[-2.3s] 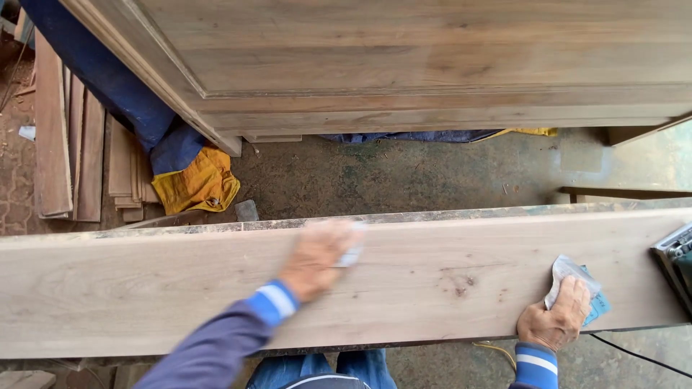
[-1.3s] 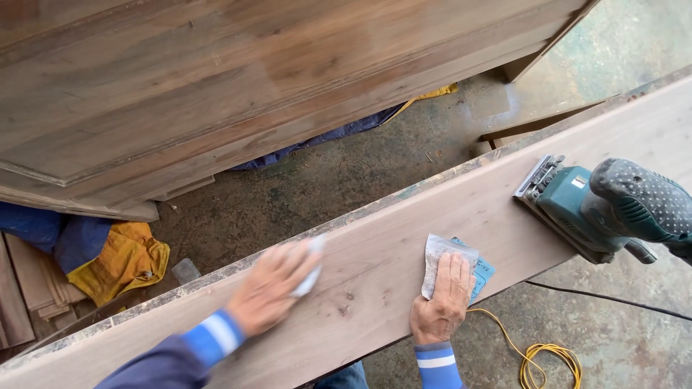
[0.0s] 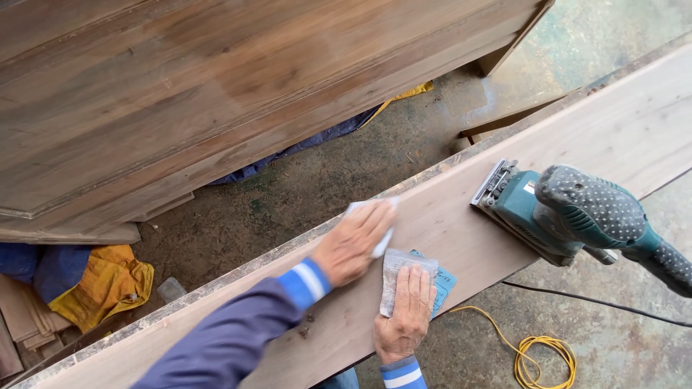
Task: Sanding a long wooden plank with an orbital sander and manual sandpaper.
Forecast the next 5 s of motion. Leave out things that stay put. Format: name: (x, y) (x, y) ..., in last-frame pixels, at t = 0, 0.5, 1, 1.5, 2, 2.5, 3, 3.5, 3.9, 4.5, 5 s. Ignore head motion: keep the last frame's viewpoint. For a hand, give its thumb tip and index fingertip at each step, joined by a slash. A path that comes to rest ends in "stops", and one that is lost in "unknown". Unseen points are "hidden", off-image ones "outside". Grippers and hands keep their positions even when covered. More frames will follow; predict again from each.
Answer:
pale grey sandpaper sheet: (372, 225) (425, 191) (156, 349) (126, 360) (122, 363) (119, 362) (123, 357) (123, 355) (123, 356) (161, 362) (295, 324)
folded blue and grey sandpaper: (415, 283) (416, 283) (417, 285) (300, 314) (242, 325) (240, 370) (296, 383) (265, 375) outside (357, 348) (363, 339)
left hand: (372, 244)/(391, 208) (424, 210)/(447, 174) (179, 371)/(178, 331) (149, 381)/(148, 342) (144, 384)/(144, 345) (142, 385)/(141, 346) (146, 379)/(147, 341) (146, 379)/(146, 340) (147, 376)/(147, 338) (175, 386)/(182, 350) (286, 351)/(313, 320)
right hand: (396, 301)/(406, 267) (398, 297)/(407, 265) (402, 294)/(411, 265) (302, 328)/(285, 301) (260, 335)/(218, 322) (251, 374)/(216, 370) outside/(280, 378) (270, 386)/(244, 372) outside (349, 357)/(340, 340) (364, 336)/(366, 315)

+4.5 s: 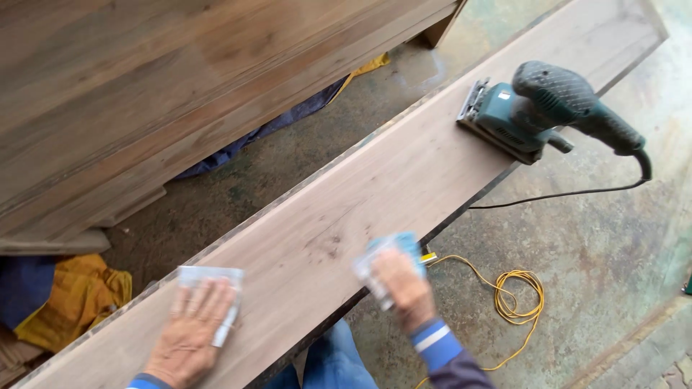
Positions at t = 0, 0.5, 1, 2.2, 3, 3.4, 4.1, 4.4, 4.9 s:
pale grey sandpaper sheet: (210, 300) (330, 255) (255, 273) stops
folded blue and grey sandpaper: (390, 267) (397, 255) (342, 282) (401, 226) (416, 218) (445, 199) (356, 275) (408, 229) (402, 236)
left hand: (225, 323)/(230, 286) (325, 281)/(347, 248) (264, 299)/(275, 265) stops
right hand: (384, 278)/(375, 262) (397, 253)/(397, 233) (338, 295)/(328, 275) (381, 233)/(391, 213) (402, 225)/(405, 218) (425, 204)/(434, 190) (352, 290)/(345, 273) (388, 233)/(398, 216) (384, 243)/(392, 224)

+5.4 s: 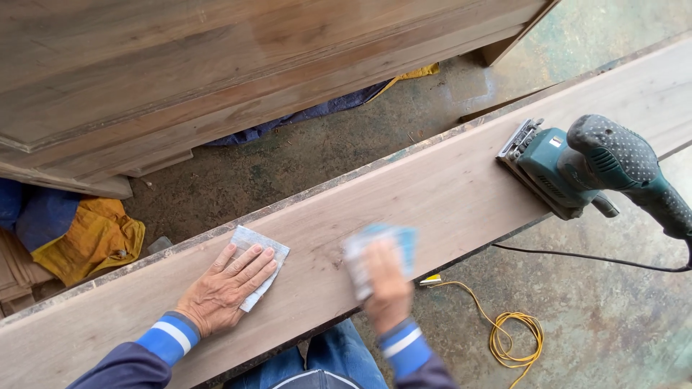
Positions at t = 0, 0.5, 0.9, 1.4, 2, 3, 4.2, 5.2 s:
pale grey sandpaper sheet: (255, 264) (253, 265) (265, 266) (413, 247) (303, 286) (302, 286) (301, 282) (394, 255)
folded blue and grey sandpaper: (379, 258) (370, 265) (516, 222) (509, 219) (433, 234) (490, 227) (449, 241) (519, 209)
left hand: (258, 295)/(277, 261) (258, 294)/(275, 261) (268, 295)/(284, 263) (406, 272)/(432, 245) (294, 312)/(321, 284) (293, 315)/(321, 287) (292, 312)/(321, 285) (375, 285)/(416, 255)
right hand: (365, 265)/(374, 245) (363, 271)/(360, 252) (496, 218)/(504, 215) (496, 237)/(503, 209) (415, 237)/(423, 225) (468, 232)/(475, 221) (430, 246)/(442, 230) (509, 225)/(515, 196)

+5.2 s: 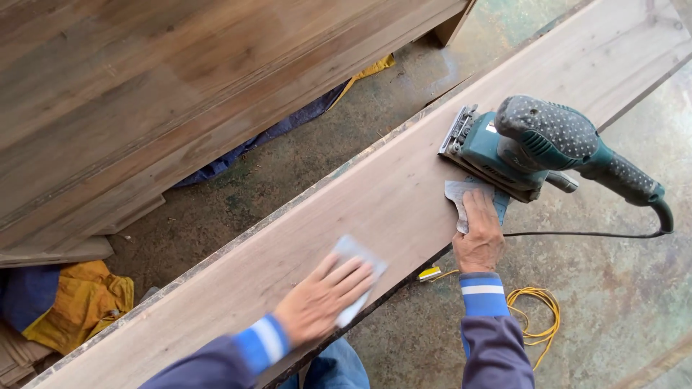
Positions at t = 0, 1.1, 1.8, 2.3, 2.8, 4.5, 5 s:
pale grey sandpaper sheet: (354, 278) (205, 341) (154, 380) outside outside outside outside
folded blue and grey sandpaper: (475, 205) (454, 218) hidden hidden (463, 150) hidden hidden
left hand: (339, 311)/(375, 274) (208, 365)/(221, 335) outside/(166, 376) outside/(136, 384) outside/(131, 370) outside outside
right hand: (469, 222)/(468, 193) (422, 224)/(434, 212) unknown

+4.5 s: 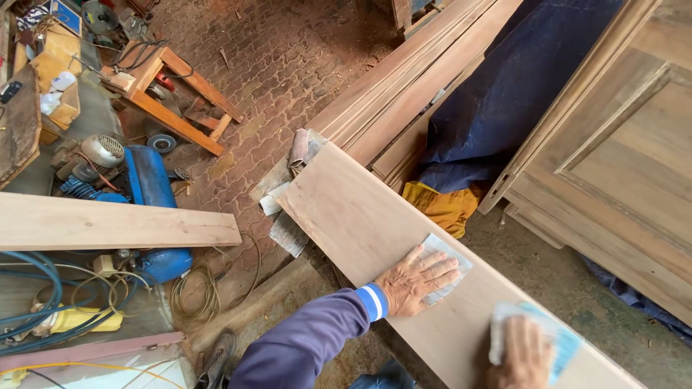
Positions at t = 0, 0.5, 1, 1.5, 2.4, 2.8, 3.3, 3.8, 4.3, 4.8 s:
pale grey sandpaper sheet: (439, 268) (469, 275) (507, 309) (560, 352) (563, 358) (561, 358) (561, 357) (560, 354) outside (576, 379)
left hand: (437, 305)/(458, 273) (455, 304)/(482, 277) (493, 333)/(528, 322) (545, 379)/(577, 369) (548, 384)/(582, 375) (547, 383)/(581, 374) (546, 382)/(579, 372) (546, 382)/(577, 370) outside outside

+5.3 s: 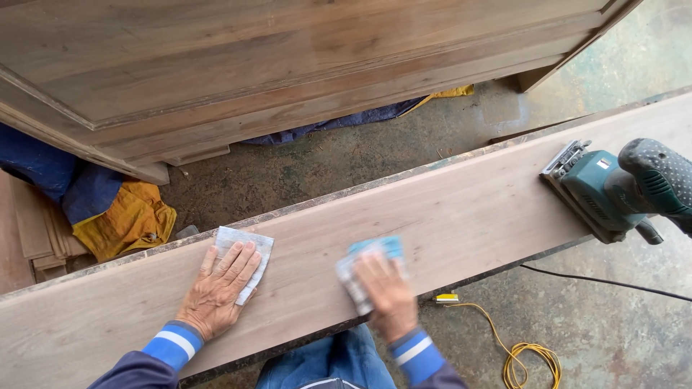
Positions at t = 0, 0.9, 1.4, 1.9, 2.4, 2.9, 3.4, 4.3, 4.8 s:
pale grey sandpaper sheet: (241, 260) (290, 248) (490, 234) (406, 257) (350, 272) (462, 252) (295, 264) (186, 294) (177, 294)
folded blue and grey sandpaper: (370, 271) (446, 260) (566, 237) (515, 233) (441, 264) (554, 237) (381, 230) (469, 240) (413, 259)
left hand: (255, 287)/(259, 253) (301, 274)/(306, 240) (477, 262)/(498, 231) (386, 285)/(422, 256) (345, 291)/(372, 268) (443, 275)/(472, 250) (317, 281)/(305, 249) (223, 285)/(186, 270) (219, 286)/(181, 269)
right hand: (373, 275)/(369, 254) (440, 261)/(446, 241) (542, 259)/(551, 228) (506, 249)/(503, 223) (442, 271)/(444, 246) (544, 247)/(545, 225) (387, 252)/(368, 225) (452, 263)/(439, 242) (412, 272)/(396, 260)

